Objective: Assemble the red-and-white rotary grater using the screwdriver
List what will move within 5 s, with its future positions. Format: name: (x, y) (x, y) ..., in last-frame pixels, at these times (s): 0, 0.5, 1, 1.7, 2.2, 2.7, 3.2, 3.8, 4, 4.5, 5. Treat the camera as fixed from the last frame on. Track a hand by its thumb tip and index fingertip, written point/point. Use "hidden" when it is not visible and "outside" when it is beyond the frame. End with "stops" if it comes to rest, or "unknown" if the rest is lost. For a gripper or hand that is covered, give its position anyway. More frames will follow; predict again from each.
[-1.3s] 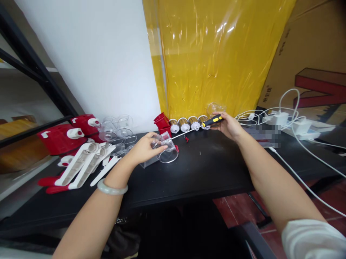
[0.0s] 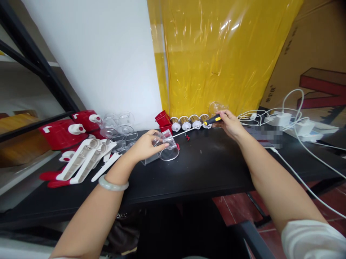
left hand: (168, 145)/(163, 146) (168, 146)/(163, 146) (168, 146)/(162, 146) (168, 146)/(161, 147) (168, 146)/(155, 149) stops
right hand: (218, 112)/(218, 115) (222, 108)/(218, 118) (223, 108)/(219, 115) (225, 107)/(220, 116) (222, 110)/(221, 114) (221, 110)/(220, 116) (222, 110)/(219, 114) (219, 113)/(219, 117) (222, 111)/(219, 116) (218, 114)/(218, 116) (220, 111)/(219, 119)

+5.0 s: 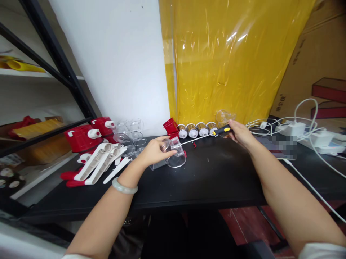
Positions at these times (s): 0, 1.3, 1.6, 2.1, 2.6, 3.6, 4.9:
black and yellow screwdriver: (217, 132) (216, 130) (209, 127) (211, 130) stops
right hand: (228, 120)/(227, 127) (228, 120)/(227, 124) (214, 119)/(217, 121) (222, 120)/(221, 123) (225, 117)/(224, 123) (222, 119)/(224, 126) (226, 116)/(221, 122)

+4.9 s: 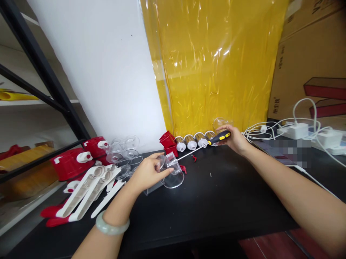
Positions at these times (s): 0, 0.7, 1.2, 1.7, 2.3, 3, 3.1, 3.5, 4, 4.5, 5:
right hand: (223, 125)/(219, 131) (219, 131)/(221, 131) (219, 131)/(219, 129) (221, 131)/(221, 127) (218, 129)/(219, 132) (220, 132)/(220, 128) (219, 133)/(219, 129) (218, 137)/(219, 131) (220, 131)/(220, 127) (217, 130)/(219, 131) (216, 131)/(218, 135)

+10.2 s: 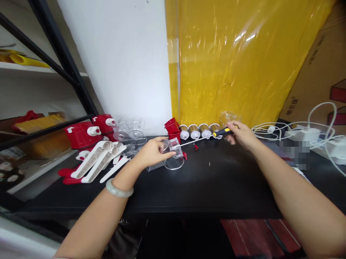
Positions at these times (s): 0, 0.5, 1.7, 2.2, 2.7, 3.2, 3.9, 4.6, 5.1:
right hand: (226, 124)/(227, 127) (229, 121)/(226, 128) (233, 119)/(228, 129) (230, 122)/(227, 126) (227, 124)/(227, 130) (227, 123)/(227, 134) (227, 125)/(226, 124) (229, 122)/(228, 125) (229, 122)/(230, 124)

